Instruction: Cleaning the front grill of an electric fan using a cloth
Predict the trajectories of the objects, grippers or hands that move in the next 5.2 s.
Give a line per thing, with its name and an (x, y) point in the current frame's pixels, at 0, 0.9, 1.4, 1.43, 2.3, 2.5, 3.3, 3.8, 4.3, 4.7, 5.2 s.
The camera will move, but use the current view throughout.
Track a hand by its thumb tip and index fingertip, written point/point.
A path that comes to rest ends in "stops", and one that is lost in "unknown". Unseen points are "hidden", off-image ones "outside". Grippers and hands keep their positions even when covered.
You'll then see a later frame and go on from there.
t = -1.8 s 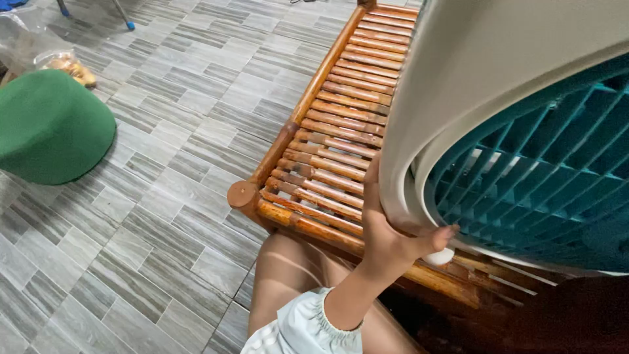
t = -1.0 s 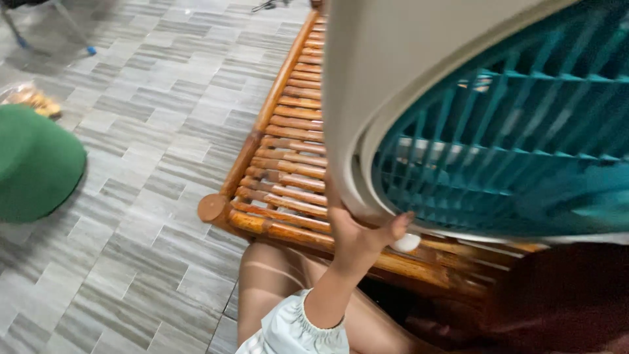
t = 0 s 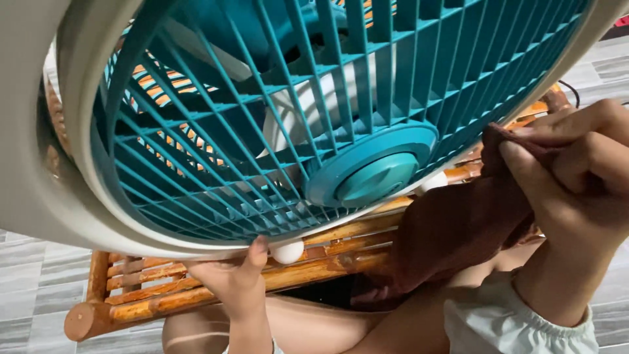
dark maroon cloth: (462, 221) (449, 216) (441, 211) (442, 211) (442, 212) (441, 213) (444, 210) (445, 212) (460, 221) (455, 221) (451, 218)
right hand: (503, 147)/(553, 191) (486, 121)/(518, 166) (492, 107)/(527, 174) (487, 113)/(529, 179) (486, 121)/(542, 192) (480, 123)/(528, 183) (488, 103)/(524, 162) (484, 108)/(535, 170) (519, 154)/(565, 187) (494, 143)/(549, 186) (478, 133)/(540, 183)

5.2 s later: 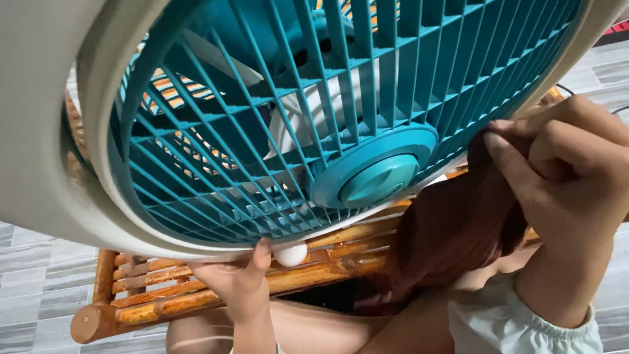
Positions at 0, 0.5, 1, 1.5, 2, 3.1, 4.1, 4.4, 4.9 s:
dark maroon cloth: (460, 221) (460, 219) (463, 216) (458, 211) (459, 218) (470, 217) (464, 209) (465, 206) (463, 220)
right hand: (487, 139)/(548, 188) (491, 135)/(538, 180) (498, 131)/(542, 172) (515, 107)/(551, 153) (495, 130)/(548, 183) (540, 133)/(571, 171) (512, 109)/(552, 157) (524, 106)/(555, 155) (498, 134)/(547, 173)

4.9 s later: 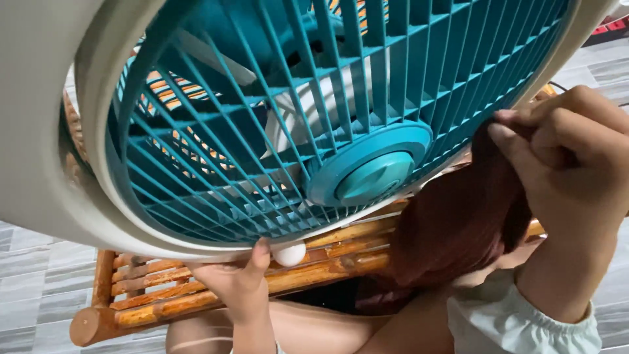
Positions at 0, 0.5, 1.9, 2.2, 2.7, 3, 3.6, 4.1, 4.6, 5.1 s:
dark maroon cloth: (460, 216) (464, 214) (466, 211) (468, 215) (460, 212) (462, 208) (465, 214) (458, 219) (463, 211) (468, 206)
right hand: (493, 130)/(543, 167) (508, 116)/(551, 173) (523, 116)/(544, 105) (515, 115)/(546, 144) (508, 116)/(540, 152) (514, 100)/(540, 136) (506, 116)/(538, 151) (490, 132)/(530, 164) (512, 107)/(545, 158) (547, 109)/(568, 126)

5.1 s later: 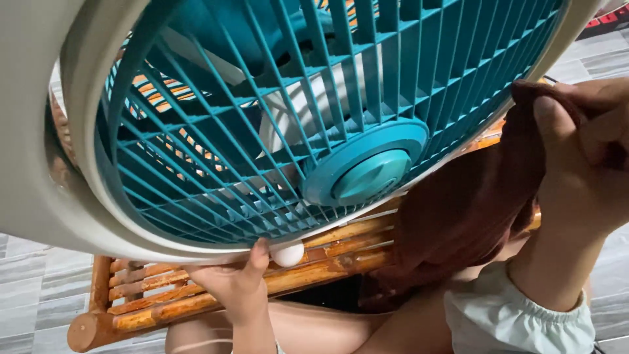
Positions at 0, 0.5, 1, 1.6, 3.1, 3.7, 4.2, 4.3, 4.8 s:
dark maroon cloth: (467, 197) (464, 207) (468, 196) (465, 206) (466, 210) (464, 203) (476, 200) (476, 200) (467, 204)
left hand: (259, 249)/(187, 232) (260, 248)/(182, 232) (259, 248)/(184, 231) (256, 248)/(180, 231) (253, 239)/(174, 219) (254, 241)/(182, 221) (255, 239)/(177, 219) (256, 238)/(179, 216) (252, 241)/(176, 221)
right hand: (547, 96)/(569, 112) (504, 116)/(558, 157) (530, 82)/(548, 95) (503, 116)/(554, 155) (507, 113)/(547, 157) (509, 106)/(551, 155) (561, 105)/(575, 111) (552, 99)/(574, 107) (518, 103)/(556, 149)

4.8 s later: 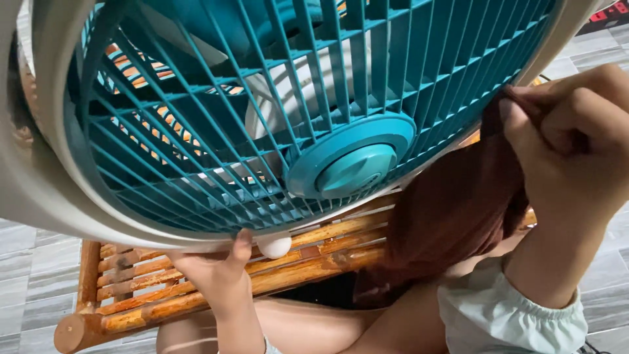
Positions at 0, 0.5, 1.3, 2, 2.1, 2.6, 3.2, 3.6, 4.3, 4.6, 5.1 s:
right hand: (506, 103)/(541, 147) (518, 86)/(539, 115) (512, 109)/(544, 139) (521, 89)/(536, 88) (518, 107)/(540, 128) (518, 98)/(548, 130) (524, 88)/(541, 95) (534, 81)/(548, 81) (531, 89)/(552, 88) (528, 103)/(549, 118) (548, 88)/(553, 78)

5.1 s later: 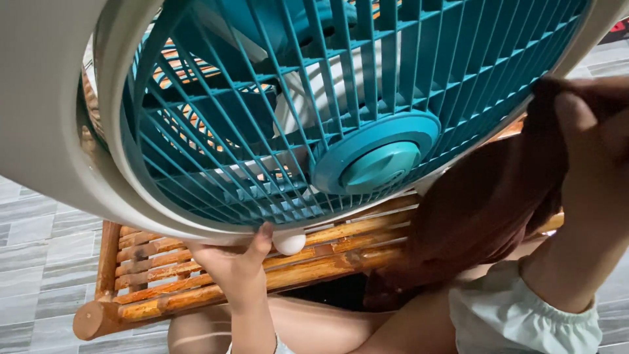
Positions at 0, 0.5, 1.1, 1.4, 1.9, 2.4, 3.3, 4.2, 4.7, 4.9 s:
dark maroon cloth: (484, 197) (481, 195) (479, 198) (483, 199) (484, 200) (487, 198) (482, 199) (472, 209) (479, 211) (485, 215)
right hand: (570, 93)/(576, 83) (557, 89)/(571, 82) (539, 97)/(558, 119) (552, 98)/(571, 103) (555, 97)/(574, 91) (577, 96)/(587, 83) (562, 91)/(579, 86) (533, 83)/(562, 120) (531, 81)/(554, 97) (531, 89)/(560, 105)

